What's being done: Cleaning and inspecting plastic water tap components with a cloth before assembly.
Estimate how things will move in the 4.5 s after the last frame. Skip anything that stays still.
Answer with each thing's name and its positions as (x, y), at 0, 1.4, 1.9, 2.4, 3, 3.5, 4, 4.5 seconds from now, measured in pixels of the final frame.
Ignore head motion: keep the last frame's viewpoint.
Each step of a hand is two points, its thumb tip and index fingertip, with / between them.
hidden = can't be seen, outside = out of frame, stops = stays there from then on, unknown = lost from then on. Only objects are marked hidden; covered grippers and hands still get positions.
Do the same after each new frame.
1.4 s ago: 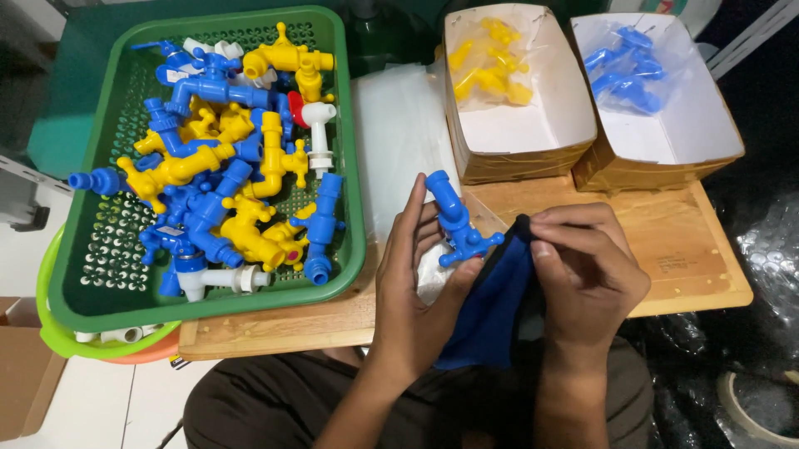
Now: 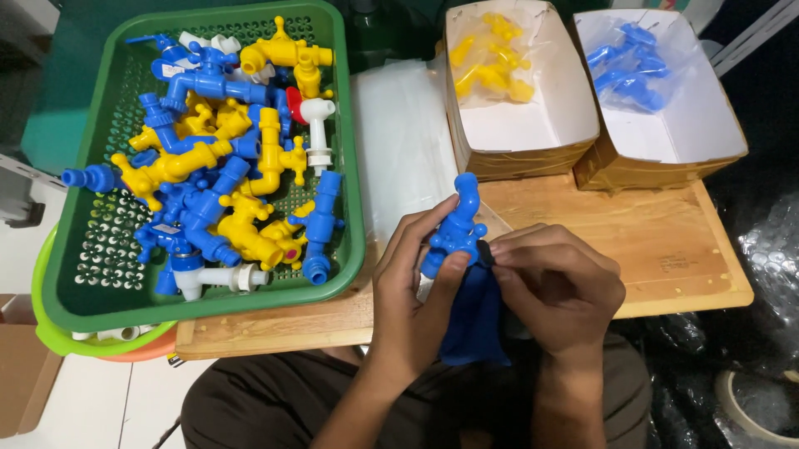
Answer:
blue plastic tap with red dot: (457, 231) (462, 237) (446, 229) (461, 232) (470, 248) (465, 250) (462, 231) (444, 227)
left hand: (460, 250)/(456, 201) (470, 255)/(463, 202) (437, 244)/(437, 207) (476, 257)/(446, 193) (481, 270)/(468, 241) (498, 283)/(434, 218) (469, 257)/(426, 181) (451, 243)/(434, 180)
right hand: (492, 263)/(502, 261) (491, 264)/(510, 262) (501, 255)/(519, 260) (489, 261)/(509, 259) (520, 255)/(525, 249) (522, 263)/(530, 255) (492, 256)/(524, 253) (468, 275)/(483, 262)

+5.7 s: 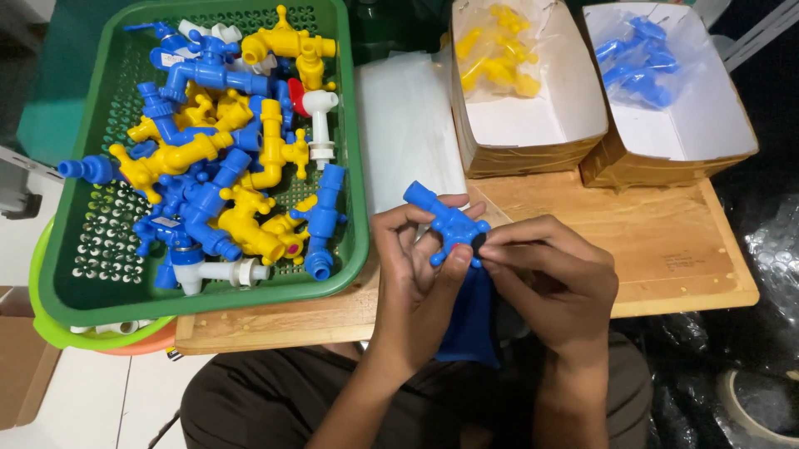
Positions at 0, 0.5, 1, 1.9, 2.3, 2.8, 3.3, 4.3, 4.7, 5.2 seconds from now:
blue plastic tap with red dot: (451, 226) (453, 224) (464, 227) (461, 226) (463, 230) (481, 232) (470, 228) (464, 225) (463, 222) (470, 223)
left hand: (462, 250)/(431, 224) (468, 249)/(449, 221) (470, 253)/(463, 217) (467, 248)/(476, 216) (480, 256)/(479, 226) (489, 260)/(466, 207) (463, 250)/(486, 213) (465, 252)/(466, 221) (462, 251)/(455, 218) (475, 251)/(473, 204)
right hand: (482, 258)/(485, 254) (527, 233)/(528, 233) (501, 261)/(496, 257) (518, 250)/(515, 246) (513, 247)/(511, 239) (523, 241)/(517, 236) (509, 258)/(498, 258) (486, 252)/(503, 241) (471, 267)/(496, 252) (500, 243)/(543, 221)

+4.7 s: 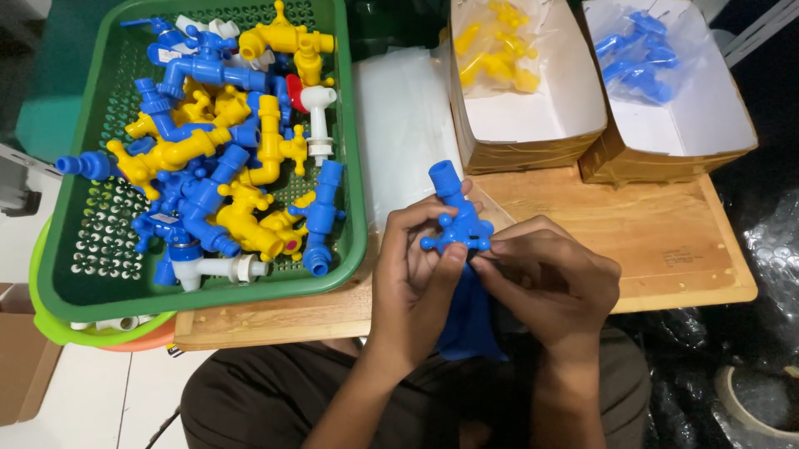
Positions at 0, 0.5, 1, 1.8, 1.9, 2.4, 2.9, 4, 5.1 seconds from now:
blue plastic tap with red dot: (461, 218) (467, 219) (459, 214) (456, 218) (460, 220) (475, 230) (462, 225) (473, 201) (502, 158)
blue cloth with black edge: (473, 313) (476, 311) (473, 308) (471, 307) (472, 309) (481, 312) (474, 307) (479, 294) (513, 313)
left hand: (459, 247)/(452, 215) (473, 247)/(471, 200) (468, 240)/(451, 192) (449, 246)/(461, 200) (448, 244)/(468, 205) (478, 255)/(473, 208) (454, 249)/(461, 202) (469, 224)/(450, 159) (513, 189)/(477, 118)
right hand: (469, 264)/(494, 248) (498, 240)/(541, 217) (479, 253)/(520, 235) (479, 244)/(512, 233) (483, 245)/(521, 231) (490, 237)/(517, 237) (487, 238)/(524, 234) (503, 188)/(510, 190) (542, 167)/(552, 165)

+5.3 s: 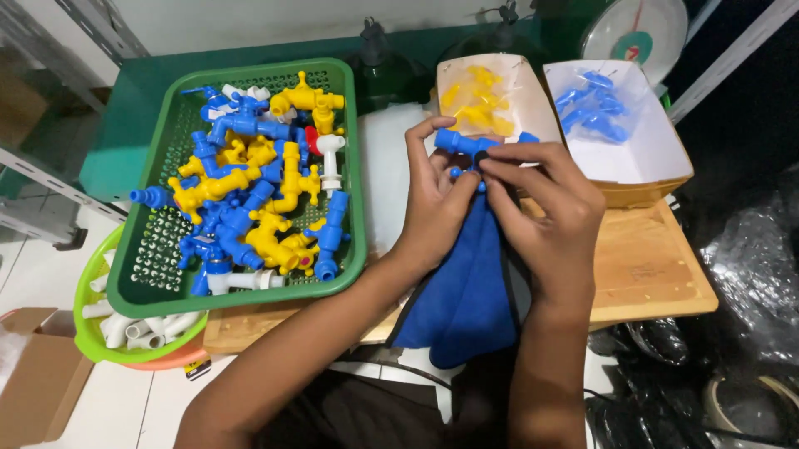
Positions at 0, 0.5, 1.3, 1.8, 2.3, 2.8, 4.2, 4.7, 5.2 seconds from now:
blue plastic tap with red dot: (478, 150) (482, 156) (486, 161) (489, 165) (489, 162) (488, 162) (479, 168) (505, 172) (503, 175)
blue cloth with black edge: (467, 281) (459, 263) (461, 276) (461, 279) (461, 279) (461, 280) (465, 272) (465, 282) (466, 288)
left hand: (477, 174)/(452, 123) (475, 173)/(479, 138) (474, 172)/(470, 141) (489, 186)/(483, 149) (483, 177)/(475, 147) (483, 178)/(475, 149) (462, 162)/(477, 148) (504, 206)/(512, 151) (510, 209)/(506, 155)
right hand: (487, 165)/(483, 163) (506, 155)/(506, 147) (500, 173)/(503, 176) (515, 176)/(510, 162) (514, 174)/(512, 179) (507, 177)/(506, 180) (516, 179)/(527, 187) (528, 184)/(572, 189) (528, 195)/(568, 192)

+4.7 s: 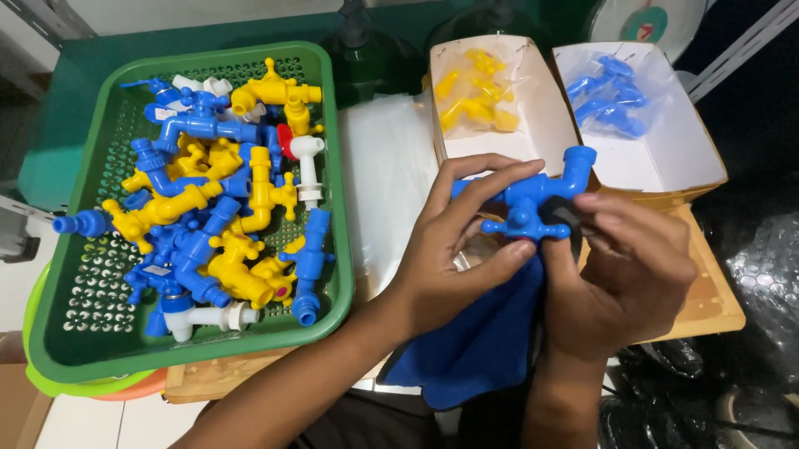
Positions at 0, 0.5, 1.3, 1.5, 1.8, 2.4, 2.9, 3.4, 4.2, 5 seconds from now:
blue plastic tap with red dot: (527, 198) (523, 200) (517, 196) (516, 197) (508, 196) (519, 206) (514, 205) (513, 203) (520, 196) (523, 206)
blue cloth with black edge: (477, 334) (477, 334) (475, 334) (475, 334) (472, 332) (482, 331) (480, 330) (480, 321) (481, 320) (488, 319)
left hand: (527, 243)/(536, 170) (533, 243)/(528, 173) (523, 231)/(522, 168) (525, 235)/(526, 169) (523, 233)/(514, 168) (529, 244)/(523, 178) (530, 243)/(519, 178) (506, 222)/(517, 175) (495, 211)/(525, 170) (486, 208)/(530, 196)
right hand: (554, 208)/(617, 225) (551, 216)/(607, 223) (543, 202)/(551, 197) (552, 203)/(557, 207) (537, 206)/(546, 189) (546, 209)/(566, 195) (546, 204)/(556, 193) (546, 199)/(555, 200) (547, 198)/(553, 196) (553, 208)/(620, 232)

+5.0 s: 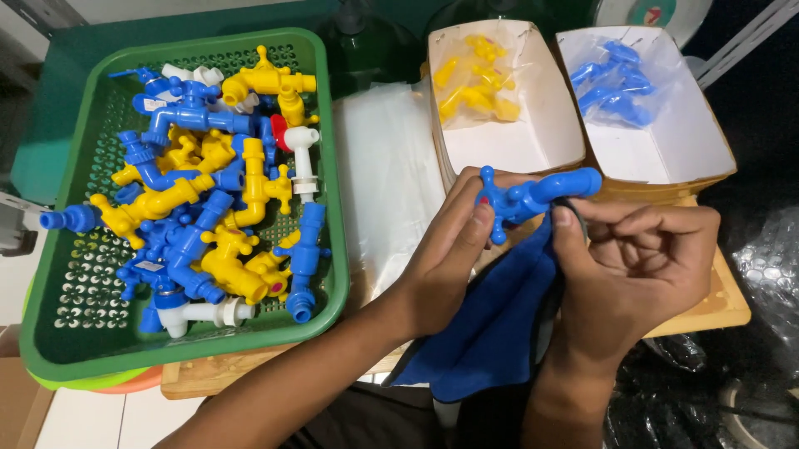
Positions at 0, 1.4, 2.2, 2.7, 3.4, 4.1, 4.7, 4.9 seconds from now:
blue plastic tap with red dot: (527, 200) (522, 199) (514, 191) (516, 205) (509, 210) (503, 214) (520, 234) (519, 227)
blue cloth with black edge: (489, 316) (491, 316) (485, 317) (492, 317) (491, 326) (488, 334) (485, 346) (486, 344)
left hand: (488, 201)/(534, 188) (506, 215)/(521, 177) (486, 201)/(514, 176) (496, 222)/(519, 187) (497, 238)/(515, 187) (503, 239)/(505, 194) (524, 264)/(520, 222) (519, 252)/(514, 212)
right hand: (558, 200)/(628, 226) (566, 180)/(579, 183) (537, 193)/(546, 198) (579, 187)/(584, 179) (562, 207)/(550, 194) (548, 207)/(522, 197) (568, 203)/(531, 202) (572, 202)/(534, 192)

